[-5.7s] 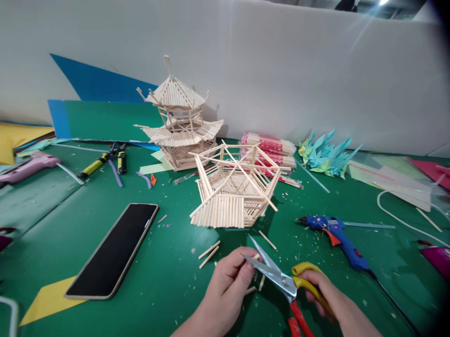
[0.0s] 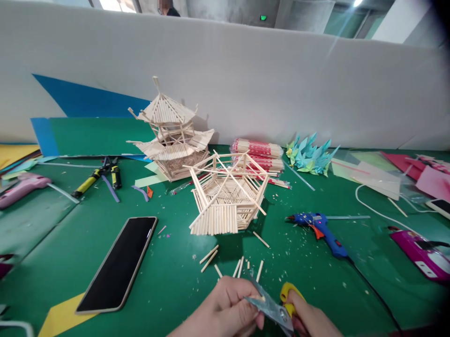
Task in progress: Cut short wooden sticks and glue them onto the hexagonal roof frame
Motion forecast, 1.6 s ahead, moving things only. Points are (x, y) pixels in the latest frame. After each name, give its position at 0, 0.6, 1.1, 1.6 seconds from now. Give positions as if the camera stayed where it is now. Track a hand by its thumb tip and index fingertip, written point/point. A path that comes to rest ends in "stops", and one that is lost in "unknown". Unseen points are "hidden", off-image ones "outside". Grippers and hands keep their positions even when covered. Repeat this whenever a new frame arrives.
scissors with red and yellow handles: (283, 316) (291, 317) stops
short wooden stick: (259, 300) (259, 293) (259, 289) (261, 293)
left hand: (259, 300)/(260, 330) (266, 299)/(261, 333) (259, 291)/(270, 309) (264, 297)/(279, 316)
right hand: (283, 326)/(279, 317) (277, 296)/(286, 329) outside/(291, 313) outside/(290, 313)

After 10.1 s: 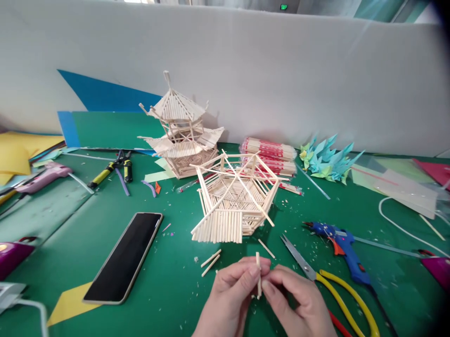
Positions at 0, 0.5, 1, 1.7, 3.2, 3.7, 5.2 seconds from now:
short wooden stick: (259, 274) (255, 241) (244, 230) stops
left hand: (259, 268)/(266, 269) (243, 255)/(247, 248) (229, 235)/(230, 249) (232, 232)/(231, 237) (230, 232)/(231, 244) (235, 237)/(233, 249) (240, 238)/(238, 249)
right hand: (261, 286)/(257, 298) (252, 244)/(256, 261) (244, 232)/(251, 247) (241, 228)/(250, 244) (240, 228)/(247, 242) (240, 231)/(245, 244) (241, 232)/(248, 248)

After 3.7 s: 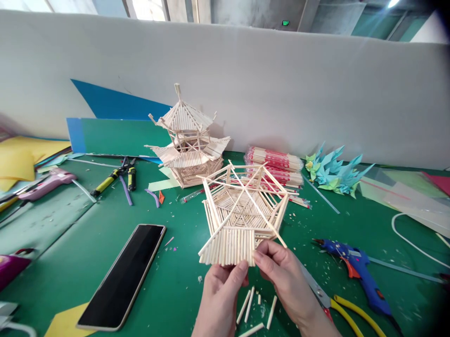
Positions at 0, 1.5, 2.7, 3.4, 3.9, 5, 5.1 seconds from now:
left hand: (247, 259)/(246, 273) (253, 261)/(251, 274) (261, 261)/(260, 268) (260, 261)/(261, 268) (260, 261)/(260, 271) (247, 276)/(248, 287) (238, 282)/(238, 292)
right hand: (253, 253)/(258, 268) (254, 254)/(261, 272) (254, 254)/(260, 271) (253, 252)/(261, 271) (253, 252)/(261, 271) (271, 252)/(269, 264) (283, 265)/(289, 282)

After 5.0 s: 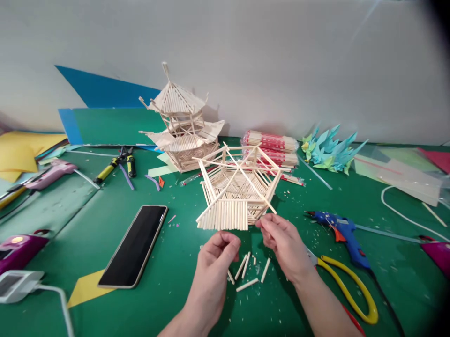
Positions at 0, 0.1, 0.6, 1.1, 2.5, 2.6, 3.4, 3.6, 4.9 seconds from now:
short wooden stick: (265, 270) (265, 270) (265, 270) (271, 269) (252, 222) (251, 219) (248, 214) stops
left hand: (239, 238)/(239, 247) (231, 244)/(232, 252) (233, 280)/(238, 279) (229, 294)/(237, 292) (244, 228)/(243, 235) (244, 228)/(244, 236) (242, 227)/(239, 245) (242, 227)/(239, 245) (252, 231)/(246, 254)
right hand: (261, 219)/(260, 230) (272, 230)/(277, 244) (279, 270)/(270, 264) (284, 270)/(279, 279) (250, 218)/(254, 228) (250, 215)/(255, 227) (248, 210)/(253, 223) (248, 210)/(252, 222) (247, 211)/(249, 221)

